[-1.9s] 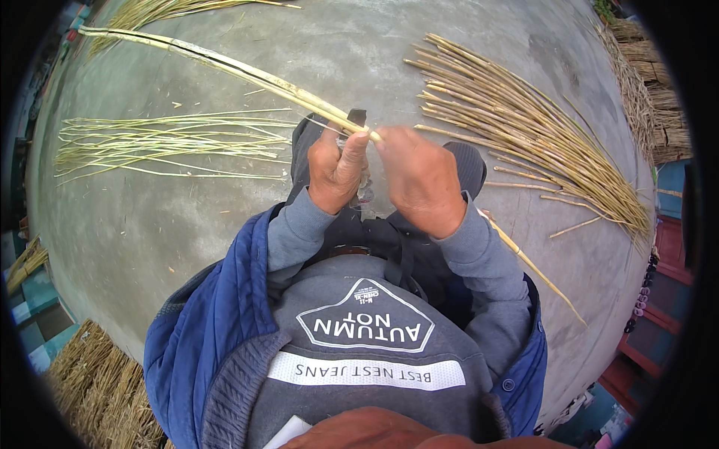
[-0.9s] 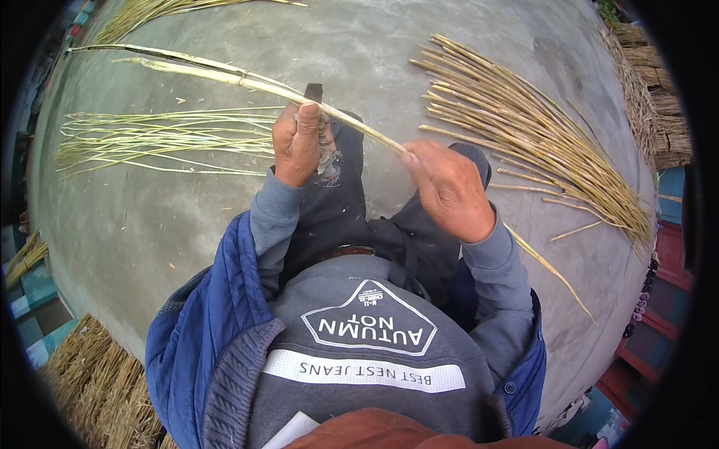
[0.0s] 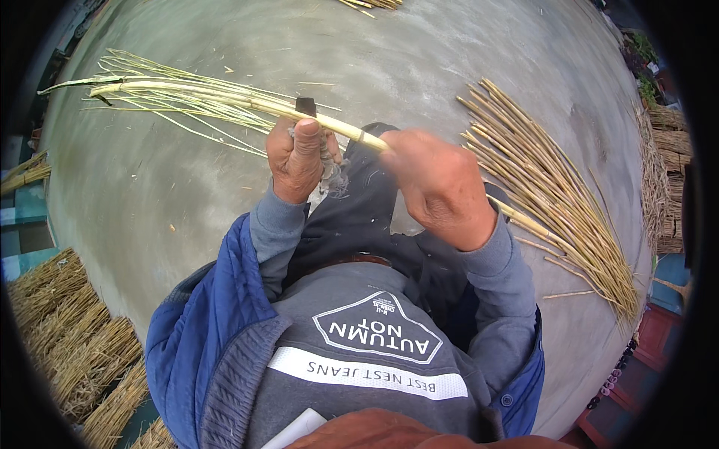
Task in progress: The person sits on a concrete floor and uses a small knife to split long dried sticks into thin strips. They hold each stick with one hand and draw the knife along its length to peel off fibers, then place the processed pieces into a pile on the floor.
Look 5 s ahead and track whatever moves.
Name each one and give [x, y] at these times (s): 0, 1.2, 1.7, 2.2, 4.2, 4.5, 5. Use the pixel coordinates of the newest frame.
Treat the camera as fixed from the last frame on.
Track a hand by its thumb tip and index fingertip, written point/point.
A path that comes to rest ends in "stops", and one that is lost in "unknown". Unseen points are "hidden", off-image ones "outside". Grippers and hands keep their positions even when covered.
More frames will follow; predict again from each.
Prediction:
small knife with wrapped handle: [318, 144] [256, 166] [324, 174] [323, 171] [327, 164] [322, 164] [345, 192]
pale stick split into strips: [365, 138] [303, 154] [327, 156] [329, 151] [338, 148] [336, 148] [322, 154]
left hand: [308, 127]/[328, 124] [236, 156]/[269, 151] [293, 145]/[315, 158] [305, 150]/[327, 163] [312, 139]/[326, 152] [304, 139]/[318, 154] [327, 152]/[340, 167]
right hand: [388, 159]/[393, 150] [326, 163]/[344, 163] [339, 161]/[353, 161] [336, 161]/[346, 162] [349, 154]/[363, 159] [349, 158]/[361, 159] [345, 166]/[356, 169]

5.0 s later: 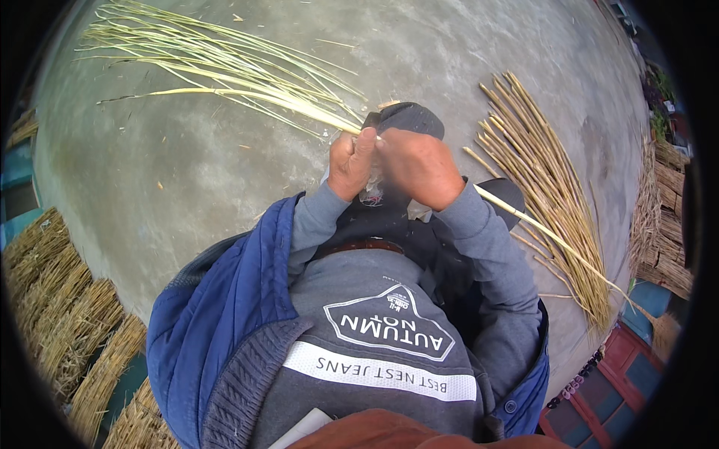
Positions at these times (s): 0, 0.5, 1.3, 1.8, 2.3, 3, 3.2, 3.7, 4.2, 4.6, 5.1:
small knife with wrapped handle: [373, 174] [366, 148] [364, 149] [368, 165] [361, 147] [349, 100] [347, 143] [325, 134] [333, 125] [357, 141] [361, 151]
pale stick split into strips: [355, 129] [381, 130] [379, 131] [379, 134] [377, 130] [383, 91] [374, 124] [356, 116] [357, 110] [344, 107] [344, 113]
left hand: [362, 128]/[369, 144] [362, 119]/[366, 139] [361, 121]/[367, 139] [361, 120]/[367, 141] [352, 114]/[362, 137] [359, 75]/[357, 99] [355, 103]/[352, 126] [325, 97]/[327, 118] [326, 93]/[335, 114] [355, 109]/[358, 128] [355, 113]/[358, 133]
right hand: [383, 150]/[394, 154] [397, 141]/[406, 151] [392, 141]/[400, 147] [394, 148]/[403, 152] [400, 142]/[401, 146] [421, 127]/[418, 126] [421, 140]/[422, 138] [398, 133]/[404, 137] [388, 130]/[394, 131] [379, 127]/[386, 132] [376, 132]/[385, 141]

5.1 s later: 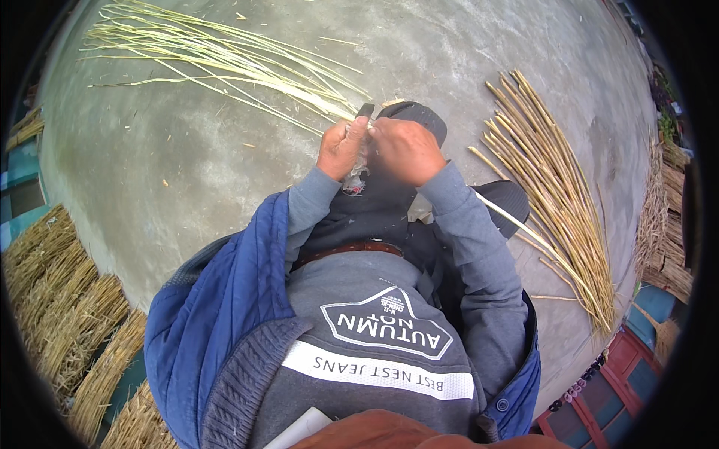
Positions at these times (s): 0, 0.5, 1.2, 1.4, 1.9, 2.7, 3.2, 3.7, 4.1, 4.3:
small knife with wrapped handle: [361, 152] [344, 131] [360, 146] [368, 153] [358, 143] [356, 141] [359, 145] [367, 152] stops
pale stick split into strips: [344, 113] [327, 101] [334, 109] [335, 113] [327, 109] [323, 104] stops
left hand: [354, 114]/[358, 133] [338, 102]/[347, 123] [355, 112]/[359, 135] [367, 122]/[370, 143] [353, 112]/[359, 136] [352, 110]/[358, 131] [354, 110]/[358, 135] [366, 117]/[369, 143] [357, 110]/[361, 137] [366, 117]/[368, 138]
right hand: [375, 133]/[385, 142] [376, 130]/[382, 132] [382, 133]/[387, 138] [377, 135]/[384, 140] [381, 134]/[383, 135] [384, 135]/[388, 137] [389, 139]/[390, 144] [394, 142]/[393, 144] [400, 145]/[402, 144] [391, 142]/[393, 142]

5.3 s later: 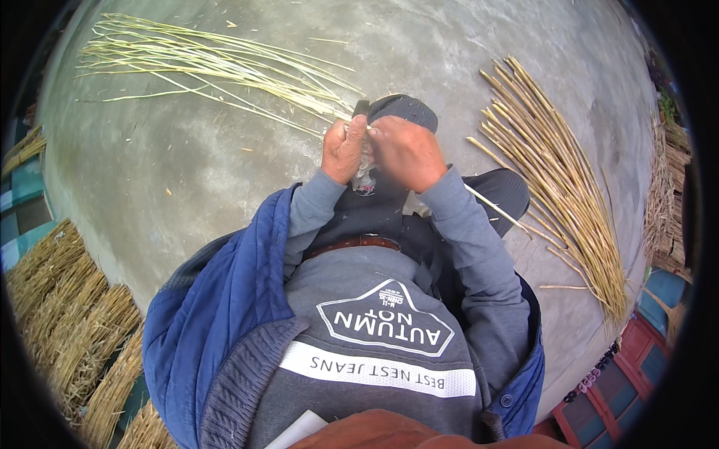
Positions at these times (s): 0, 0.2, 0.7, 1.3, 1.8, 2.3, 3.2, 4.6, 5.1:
small knife with wrapped handle: [364, 150] [338, 134] [348, 139] [368, 160] [373, 168] [354, 192] [309, 159] [222, 89] [312, 126]
pale stick split into strips: [309, 103] [300, 97] [304, 96] [306, 97] [305, 100] [283, 104] [234, 81] [221, 80] hidden
left hand: [352, 113]/[356, 132] [331, 103]/[341, 123] [342, 109]/[350, 128] [363, 116]/[364, 135] [373, 124]/[376, 145] [369, 144]/[366, 165] [322, 141]/[325, 152] [219, 73]/[225, 83] [316, 107]/[320, 113]
right hand: [374, 135]/[380, 140] [388, 139]/[393, 142] [389, 142]/[393, 140] [393, 139]/[395, 140] [384, 139]/[391, 148] [324, 135]/[342, 128] [294, 93]/[305, 86] [549, 158]/[549, 158] [467, 225]/[469, 224]

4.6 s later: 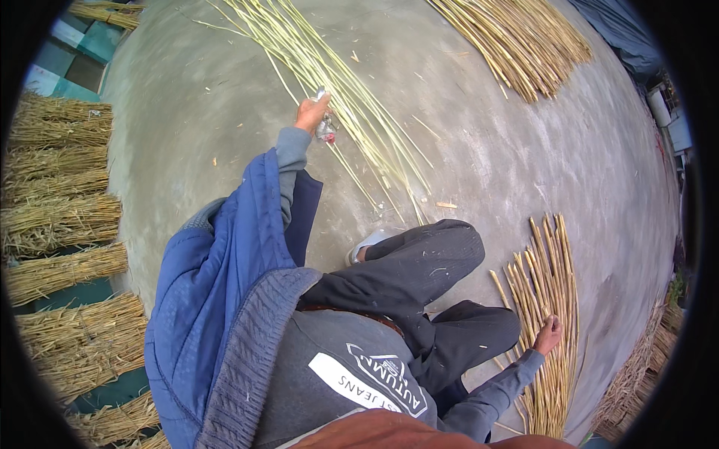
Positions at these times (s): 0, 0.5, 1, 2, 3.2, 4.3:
small knife with wrapped handle: [324, 116] [379, 198] [461, 249] [463, 227] [463, 232] [467, 236]
left hand: [330, 100]/[328, 112] [392, 185]/[391, 191] [461, 250]/[473, 243] [459, 236]/[464, 225] [461, 242]/[465, 229] [468, 242]/[464, 236]
right hand: [549, 316]/[548, 316] [450, 341]/[452, 341] [430, 332]/[430, 332] [458, 322]/[460, 321] [482, 308]/[486, 304] [496, 311]/[498, 309]

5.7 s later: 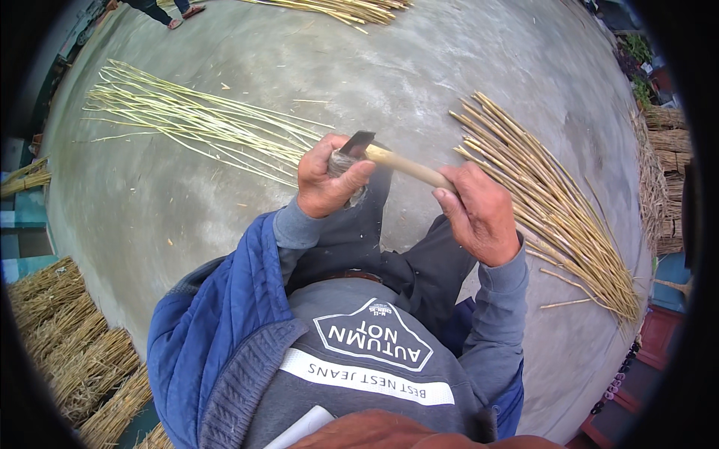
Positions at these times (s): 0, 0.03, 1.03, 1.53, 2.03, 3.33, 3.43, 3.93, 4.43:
small knife with wrapped handle: [348, 157] [348, 159] [353, 178] [361, 175] [376, 167] [330, 142] [319, 135] [377, 162] [362, 157]
thick tan dried stick: [519, 228] [519, 229] [505, 236] [500, 241] [499, 224] [427, 168] [425, 167] [402, 165] [415, 164]
left hand: [373, 169]/[361, 152] [373, 171]/[362, 153] [382, 202]/[370, 168] [381, 197]/[383, 174] [356, 166]/[375, 154] [322, 140]/[349, 142] [321, 136]/[345, 135] [380, 166]/[374, 154] [340, 148]/[364, 144]
right hand: [438, 191]/[438, 166] [433, 191]/[434, 166] [402, 203]/[409, 182] [396, 201]/[404, 181] [396, 182]/[403, 157] [419, 182]/[430, 163] [418, 179]/[428, 162] [407, 185]/[417, 171] [418, 185]/[425, 162]

